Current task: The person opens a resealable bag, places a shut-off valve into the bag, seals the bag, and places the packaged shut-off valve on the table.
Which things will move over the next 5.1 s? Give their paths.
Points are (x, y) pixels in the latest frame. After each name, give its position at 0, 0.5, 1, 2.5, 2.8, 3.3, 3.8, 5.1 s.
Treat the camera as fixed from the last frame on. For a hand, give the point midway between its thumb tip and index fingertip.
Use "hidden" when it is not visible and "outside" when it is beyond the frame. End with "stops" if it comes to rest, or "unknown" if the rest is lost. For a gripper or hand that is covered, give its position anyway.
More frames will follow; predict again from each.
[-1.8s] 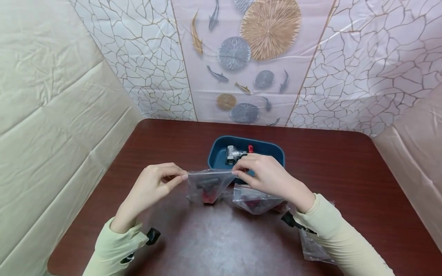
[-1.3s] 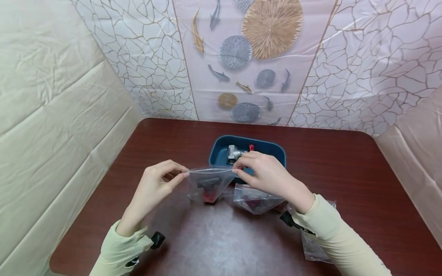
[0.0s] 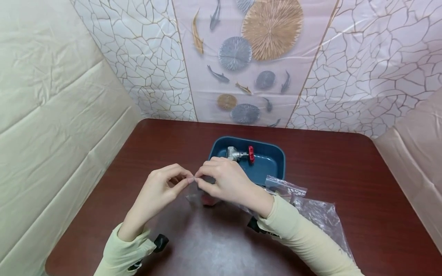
left hand: (197, 180) (195, 181) (196, 181) (194, 177) (194, 177) (194, 177) (193, 176) (229, 168)
right hand: (200, 180) (201, 181) (206, 180) (226, 176) (231, 180) (236, 181) (236, 182) (253, 165)

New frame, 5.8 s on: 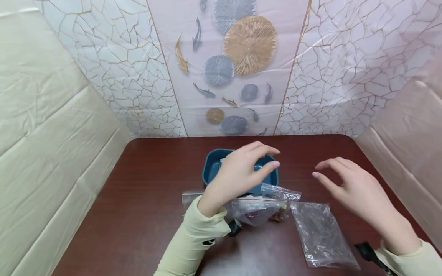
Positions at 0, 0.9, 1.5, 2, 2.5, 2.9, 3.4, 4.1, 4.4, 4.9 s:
clear resealable plastic bag: (321, 234) (321, 234) (313, 233) (320, 234) (326, 204) (329, 195) (304, 169) (283, 142) (215, 130) (189, 156)
left hand: (283, 160) (333, 267) (328, 274) (324, 260) (325, 223) (318, 207) (303, 173) (275, 150) (209, 137) (179, 156)
right hand: (317, 173) (338, 231) (333, 247) (334, 243) (342, 208) (336, 198) (332, 189) (306, 180) (279, 167) (241, 163)

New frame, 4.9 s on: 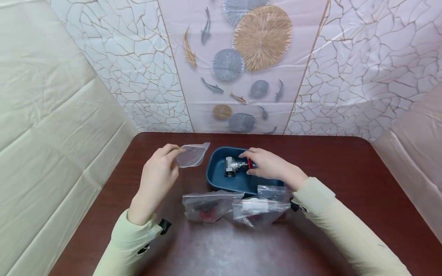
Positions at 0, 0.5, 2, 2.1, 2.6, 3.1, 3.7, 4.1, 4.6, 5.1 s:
clear resealable plastic bag: (192, 155) (183, 166) (188, 176) (188, 175) (190, 172) (190, 173) (186, 176) (188, 174) (194, 174) (208, 167)
silver shut-off valve with red handwheel: (237, 165) (234, 165) (222, 168) (223, 168) (240, 171) (239, 173) (237, 175) (237, 175) (237, 174) (245, 146)
left hand: (183, 154) (176, 163) (182, 173) (182, 172) (185, 170) (183, 170) (178, 174) (176, 167) (183, 160) (198, 151)
right hand: (247, 163) (238, 165) (224, 171) (226, 171) (241, 168) (239, 169) (238, 171) (240, 174) (241, 174) (248, 147)

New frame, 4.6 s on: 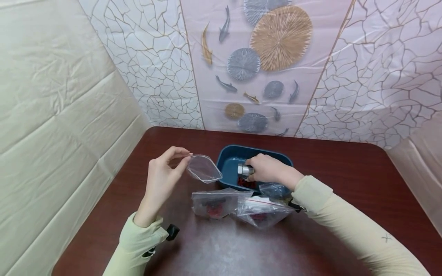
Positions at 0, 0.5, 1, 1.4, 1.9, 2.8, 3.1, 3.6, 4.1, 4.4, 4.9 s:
clear resealable plastic bag: (204, 169) (218, 164) (240, 163) (256, 166) (271, 179) (313, 201) (321, 216) (316, 232) (316, 233) (317, 232) (320, 231)
silver shut-off valve with red handwheel: (246, 173) (257, 145) (262, 149) (273, 153) (278, 169) (322, 196) (327, 213) (323, 227) (322, 229) stops
left hand: (195, 155) (210, 147) (232, 142) (246, 147) (268, 155) (310, 181) (315, 199) (313, 211) stops
right hand: (249, 174) (259, 147) (271, 146) (279, 153) (283, 170) (325, 198) (330, 211) (328, 224) (328, 226) (332, 226) (342, 226)

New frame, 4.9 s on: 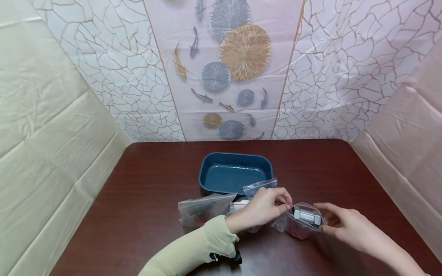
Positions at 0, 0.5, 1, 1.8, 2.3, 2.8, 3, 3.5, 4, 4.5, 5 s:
right hand: (319, 215) (326, 218) (331, 215) (339, 212) (315, 207) (306, 209) stops

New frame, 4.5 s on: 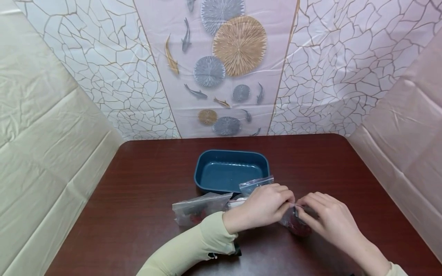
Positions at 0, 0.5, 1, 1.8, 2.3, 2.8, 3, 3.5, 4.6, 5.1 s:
clear resealable plastic bag: (297, 220) (297, 220) (303, 219) (304, 219) (304, 219) (331, 215) (332, 214) (333, 217) (309, 222) (306, 222)
silver shut-off valve with red handwheel: (299, 221) (299, 221) (305, 219) (305, 219) (305, 219) hidden hidden hidden (309, 221) (307, 221)
left hand: (294, 203) (296, 204) (294, 203) (291, 202) (300, 202) (331, 212) (331, 211) (330, 212) (306, 203) (300, 199)
right hand: (300, 206) (303, 207) (326, 211) (341, 212) (335, 215) (338, 217) stops

